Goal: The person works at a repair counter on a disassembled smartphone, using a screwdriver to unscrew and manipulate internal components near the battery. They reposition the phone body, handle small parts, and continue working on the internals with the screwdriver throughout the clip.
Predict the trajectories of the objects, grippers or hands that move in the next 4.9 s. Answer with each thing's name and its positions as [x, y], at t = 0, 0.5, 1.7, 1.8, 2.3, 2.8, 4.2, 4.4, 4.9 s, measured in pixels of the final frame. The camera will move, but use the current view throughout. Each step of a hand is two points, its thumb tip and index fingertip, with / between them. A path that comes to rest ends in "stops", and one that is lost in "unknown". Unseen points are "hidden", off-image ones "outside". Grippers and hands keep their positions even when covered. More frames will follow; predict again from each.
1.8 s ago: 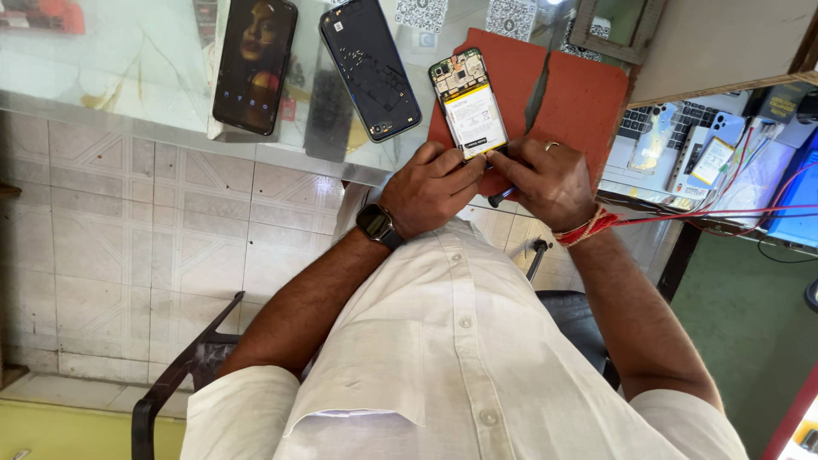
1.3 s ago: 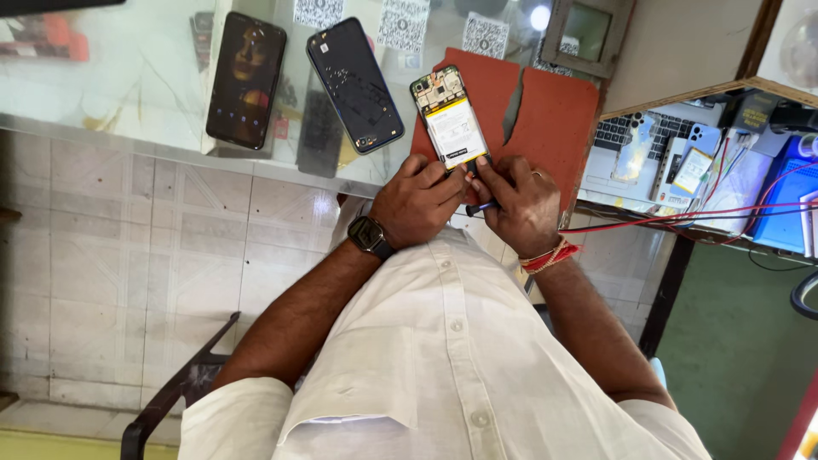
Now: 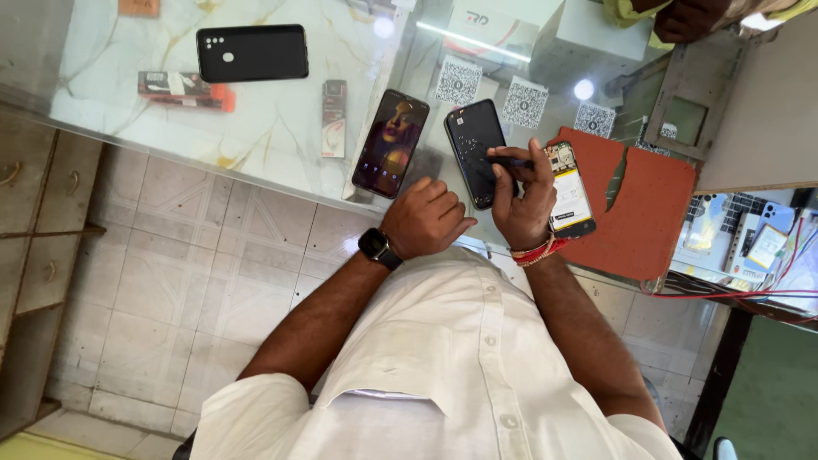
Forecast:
blue and black precision screwdriver: [514, 162] [504, 161] [632, 230] [633, 229] [631, 227] [630, 230] [628, 231] [618, 224] [622, 223]
left hand: [472, 222]/[457, 215] [475, 222]/[457, 217] [562, 277]/[572, 245] stops
right hand: [501, 165]/[536, 138] [492, 161]/[519, 135] [622, 228]/[683, 218] [621, 228]/[684, 214] [622, 226]/[684, 211] [622, 229]/[685, 216] [614, 229]/[668, 213] [605, 225]/[639, 202] [622, 221]/[647, 194]

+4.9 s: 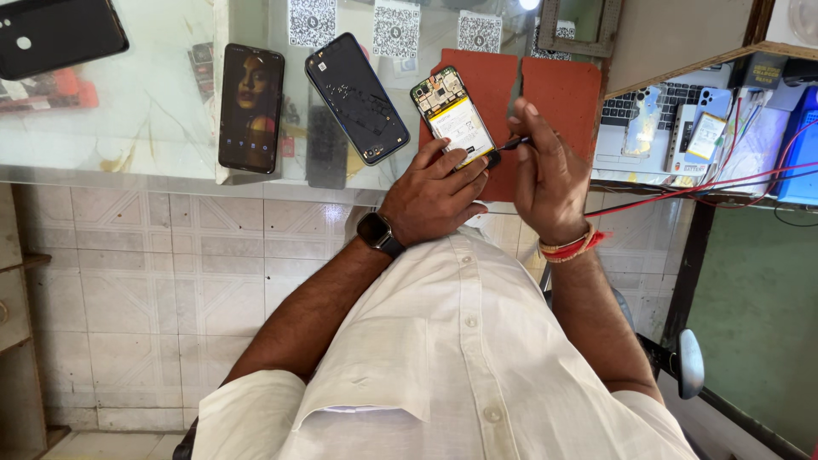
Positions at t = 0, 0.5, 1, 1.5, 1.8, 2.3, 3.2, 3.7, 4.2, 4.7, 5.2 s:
opened smartphone with exposed battery: [455, 123] [454, 123] [455, 122] [454, 123] [455, 122] [455, 125] [452, 121] [461, 123] [475, 139] [480, 138] [473, 136]
blue and black precision screwdriver: [515, 143] [523, 145] [519, 143] [517, 139] [521, 136] [523, 139] [515, 141] [514, 128] [490, 176] [497, 174] [506, 124]
left hand: [483, 211]/[483, 175] [483, 213]/[483, 175] [483, 211]/[482, 177] [484, 209]/[482, 176] [486, 209]/[482, 178] [484, 209]/[482, 181] [486, 205]/[489, 167] [443, 112]/[439, 51] [458, 124]/[458, 76] [460, 129]/[463, 77] [466, 134]/[474, 93]
right hand: [519, 140]/[530, 104] [507, 144]/[530, 107] [513, 142]/[532, 105] [518, 140]/[530, 103] [525, 139]/[540, 92] [515, 137]/[527, 107] [504, 141]/[519, 107] [505, 144]/[528, 100] [464, 175]/[506, 134] [466, 179]/[507, 131] [480, 128]/[496, 100]

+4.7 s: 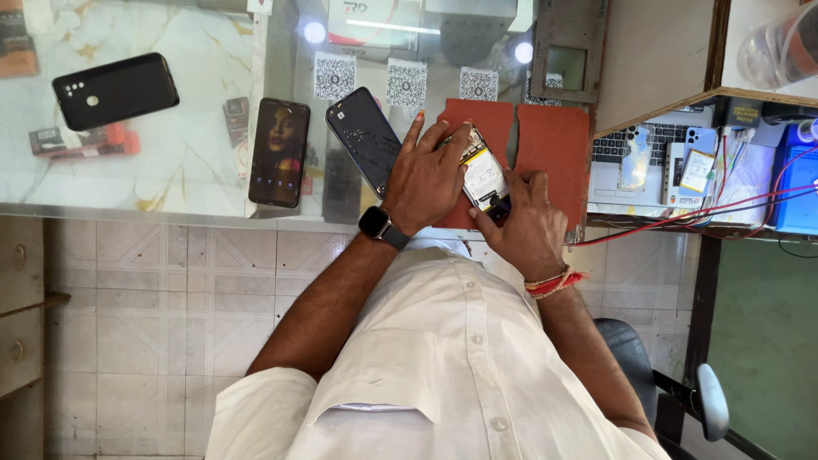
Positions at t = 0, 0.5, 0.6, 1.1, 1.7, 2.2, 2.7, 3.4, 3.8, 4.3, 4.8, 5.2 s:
blue and black precision screwdriver: [501, 210] [507, 164] [500, 157] [397, 154] [414, 133] [504, 139] [532, 117] [516, 126] [518, 126] [515, 126] [517, 125] [508, 118]
small black motherboard cover plate: [374, 151] [374, 151] [374, 151] [374, 151] [374, 146] [425, 152] [473, 144] [463, 148] stops
left hand: [465, 169]/[467, 124] [470, 173]/[477, 137] [464, 188]/[467, 162] [359, 222]/[354, 214] [383, 204]/[361, 175] [417, 169]/[422, 164] [429, 197]/[418, 180] [457, 219]/[449, 196] [465, 215]/[454, 188] [463, 214]/[454, 185] [457, 191]/[460, 166] [474, 209]/[459, 158]
right hand: [472, 214]/[508, 171] [483, 168]/[497, 143] [476, 160]/[483, 141] [388, 167]/[402, 142] [391, 143]/[405, 145] [461, 147]/[464, 138] [494, 131]/[498, 129] [480, 135]/[487, 133] [480, 136]/[490, 137] [479, 136]/[490, 137] [480, 137]/[492, 131] [478, 131]/[488, 130]

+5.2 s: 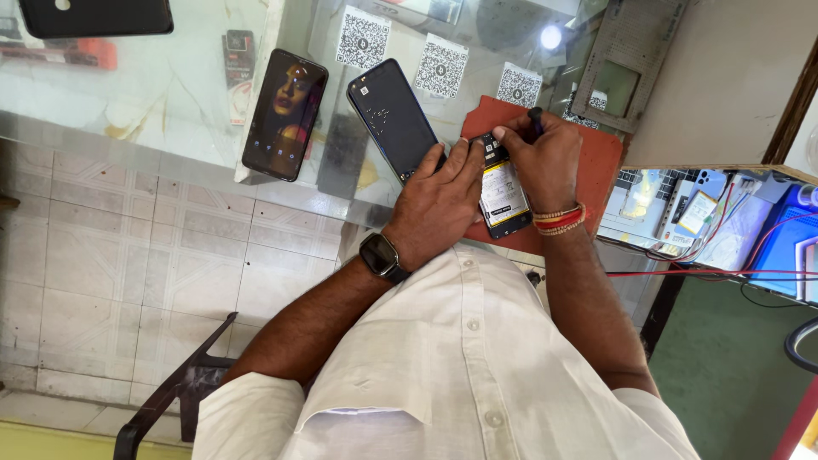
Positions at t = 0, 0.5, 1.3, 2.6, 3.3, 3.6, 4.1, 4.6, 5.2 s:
blue and black precision screwdriver: [536, 124] [525, 141] [533, 125] [542, 191] [549, 170] [552, 162] [554, 137] [541, 132] [534, 134]
small black motherboard cover plate: [488, 149] [487, 148] [488, 153] [497, 178] [492, 185] [489, 185] [490, 154] [484, 149] [483, 151]
left hand: [480, 214]/[478, 158] [479, 214]/[477, 158] [482, 220]/[477, 161] [479, 195]/[479, 187] [473, 192]/[473, 184] [470, 184]/[468, 182] [456, 178]/[453, 150] [456, 204]/[453, 193] [475, 201]/[468, 179]
right hand: [501, 130]/[511, 131] [502, 141]/[508, 132] [494, 136]/[506, 135] [495, 199]/[513, 172] [492, 166]/[482, 140] [520, 153]/[516, 137] [516, 138]/[517, 133] [505, 132]/[507, 129] [502, 134]/[509, 129]

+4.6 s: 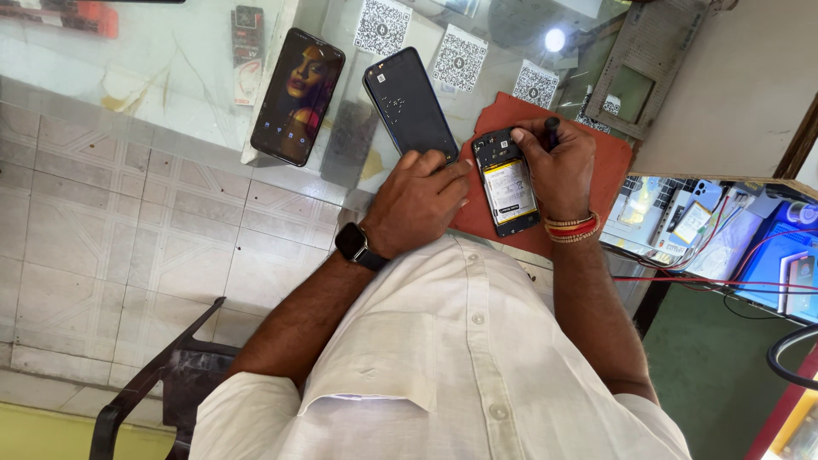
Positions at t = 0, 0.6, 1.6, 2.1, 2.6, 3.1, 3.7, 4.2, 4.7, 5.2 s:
blue and black precision screwdriver: [552, 133] [545, 134] hidden hidden [544, 139] [471, 106] [432, 109] [433, 105] [564, 120] [577, 145]
left hand: [464, 200]/[462, 189] [482, 198]/[477, 176] [494, 205]/[495, 151] [490, 196]/[496, 149] [492, 192]/[499, 148] [425, 194]/[418, 161] [422, 191]/[403, 165] [423, 191]/[404, 163] [453, 211]/[456, 182] [490, 227]/[504, 158]
right hand: [516, 131]/[519, 128] [513, 133]/[520, 128] [516, 167]/[512, 136] [514, 168]/[513, 134] [534, 146]/[538, 118] [454, 119]/[475, 84] [422, 110]/[439, 73] [421, 108]/[442, 70] [551, 117]/[622, 91] [569, 141]/[637, 124]

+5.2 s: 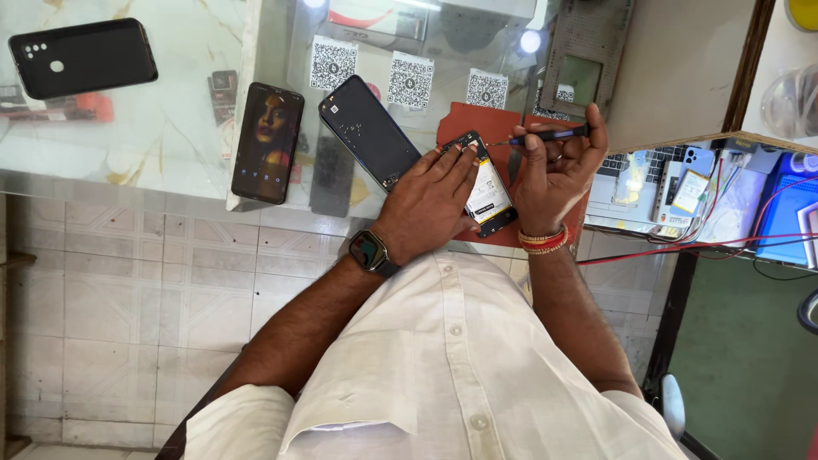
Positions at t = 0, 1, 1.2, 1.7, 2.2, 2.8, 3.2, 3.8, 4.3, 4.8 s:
blue and black precision screwdriver: [542, 137] [526, 121] [523, 121] [523, 122] [528, 123] [519, 124] stops
left hand: [475, 231]/[475, 161] [493, 220]/[472, 161] [494, 220]/[471, 160] [495, 227]/[470, 163] [496, 228]/[471, 159] [494, 235]/[469, 154] stops
right hand: [533, 134]/[593, 106] [517, 120]/[570, 87] [515, 120]/[568, 87] [513, 121]/[565, 89] [518, 122]/[571, 90] [509, 123]/[560, 91] [506, 123]/[553, 90] stops

